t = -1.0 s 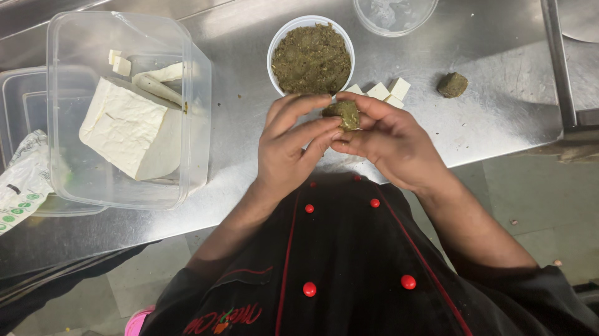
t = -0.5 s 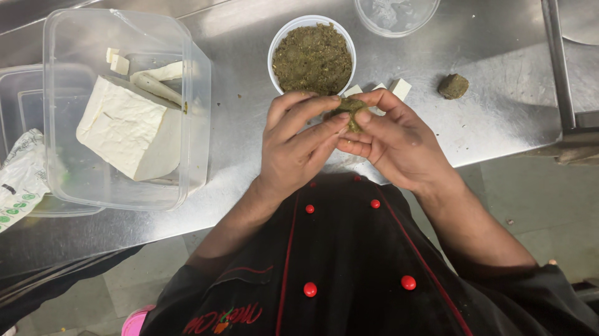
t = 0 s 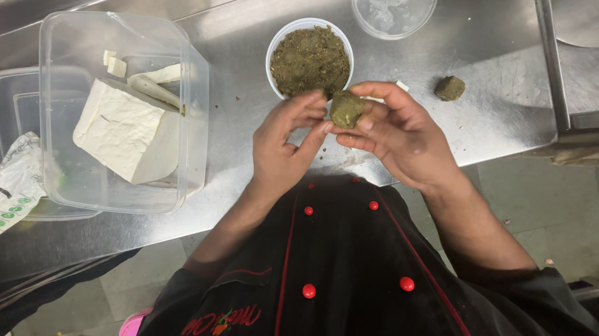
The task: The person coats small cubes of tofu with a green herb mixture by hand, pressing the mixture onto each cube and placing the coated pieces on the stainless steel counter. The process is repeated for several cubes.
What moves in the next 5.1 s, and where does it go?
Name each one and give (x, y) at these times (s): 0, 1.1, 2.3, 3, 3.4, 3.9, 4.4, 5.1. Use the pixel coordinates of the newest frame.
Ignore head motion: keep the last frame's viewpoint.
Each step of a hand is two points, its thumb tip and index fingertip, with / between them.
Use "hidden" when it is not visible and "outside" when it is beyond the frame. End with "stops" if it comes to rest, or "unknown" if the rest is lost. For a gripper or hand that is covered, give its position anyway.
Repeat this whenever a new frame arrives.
herb-coated tofu cube: (346, 109) (353, 120) (358, 127) (483, 54) (463, 54) (436, 55) stops
white tofu cube: (374, 93) (374, 93) (374, 93) (374, 93) (374, 93) (374, 93) (321, 103) (243, 129)
left hand: (330, 123)/(320, 88) (346, 140)/(341, 92) (344, 140)/(349, 122) (323, 121)/(314, 77) (339, 157)/(341, 145) (300, 121)/(301, 109) (307, 120)/(300, 101) (239, 122)/(246, 111)
right hand: (365, 120)/(354, 88) (349, 135)/(339, 104) (359, 132)/(345, 131) (464, 64)/(490, 42) (423, 84)/(402, 60) (375, 100)/(368, 70) (322, 117)/(321, 82) (299, 62)/(295, 55)

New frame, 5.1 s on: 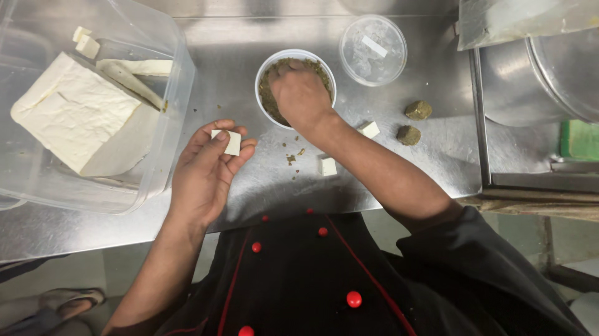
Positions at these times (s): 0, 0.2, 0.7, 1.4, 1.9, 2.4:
white tofu cube: (227, 142) (230, 137) (263, 135) (306, 125) (305, 127) (315, 127)
lump of green herb mixture: hidden hidden (320, 100) (317, 125) (325, 136) (339, 132)
left hand: (223, 134)/(230, 123) (226, 136)/(232, 119) (265, 143)/(262, 117) (290, 121)/(303, 109) (314, 133)/(318, 121) (322, 133)/(326, 117)
right hand: (284, 88)/(281, 81) (283, 89)/(282, 90) (332, 101)/(320, 85) (318, 134)/(318, 114) (318, 145)/(317, 123) (333, 145)/(332, 125)

